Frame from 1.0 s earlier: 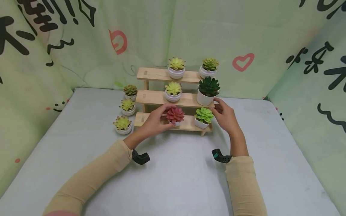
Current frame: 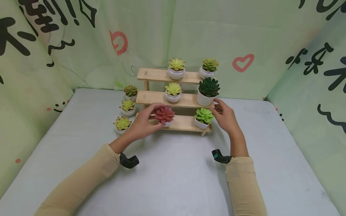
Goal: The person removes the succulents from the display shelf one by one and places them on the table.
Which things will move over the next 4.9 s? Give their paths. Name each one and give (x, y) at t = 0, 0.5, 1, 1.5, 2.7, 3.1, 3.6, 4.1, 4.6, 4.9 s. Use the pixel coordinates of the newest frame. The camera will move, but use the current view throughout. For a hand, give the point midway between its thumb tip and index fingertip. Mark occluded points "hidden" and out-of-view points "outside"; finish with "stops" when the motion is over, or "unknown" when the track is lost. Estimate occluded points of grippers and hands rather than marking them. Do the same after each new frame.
red succulent in white pot: (165, 116) (157, 115) (149, 115) (140, 113) (119, 110) (113, 110) (106, 111) (102, 113) (102, 117) (102, 119)
left hand: (171, 115) (163, 114) (155, 113) (146, 112) (126, 109) (120, 109) (113, 110) (109, 111) (109, 115) (108, 116)

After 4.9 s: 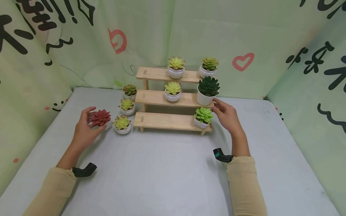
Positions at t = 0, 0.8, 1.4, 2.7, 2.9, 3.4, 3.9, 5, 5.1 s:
left hand: (107, 116) (108, 117) (110, 114) (128, 102) (133, 102) (139, 98) (147, 95) (168, 91) (170, 92)

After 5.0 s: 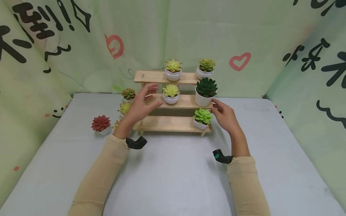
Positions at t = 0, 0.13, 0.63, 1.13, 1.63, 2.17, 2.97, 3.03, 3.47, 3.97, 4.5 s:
yellow-green succulent in round white pot: (171, 94) (171, 94) (171, 94) (171, 94) (171, 93) (168, 94) (151, 97) (149, 97) (139, 98) (126, 98) (114, 97)
left hand: (166, 93) (168, 94) (172, 93) (176, 92) (177, 92) (174, 93) (157, 97) (156, 97) (146, 98) (132, 98) (121, 96)

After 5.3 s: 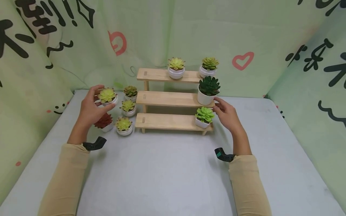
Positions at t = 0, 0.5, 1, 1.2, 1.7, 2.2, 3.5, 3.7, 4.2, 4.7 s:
yellow-green succulent in round white pot: (108, 97) (107, 99) (107, 101) (107, 102) (111, 105) stops
left hand: (116, 95) (114, 97) (113, 98) (114, 100) (118, 103) (118, 105) (119, 98) (120, 96) (123, 92) (130, 85)

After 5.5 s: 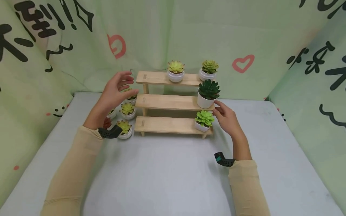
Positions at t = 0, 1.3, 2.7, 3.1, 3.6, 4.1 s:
left hand: (141, 83) (163, 75) (181, 70) (182, 70) (181, 70) (177, 71)

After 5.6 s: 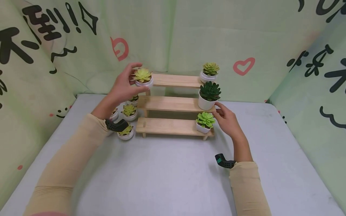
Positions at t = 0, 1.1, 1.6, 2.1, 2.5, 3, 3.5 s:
yellow-green succulent in round white pot: (143, 78) (125, 80) (121, 83) (119, 86) (118, 88) (117, 91) (117, 97)
left hand: (151, 76) (134, 78) (131, 80) (128, 83) (126, 85) (125, 90) (125, 95)

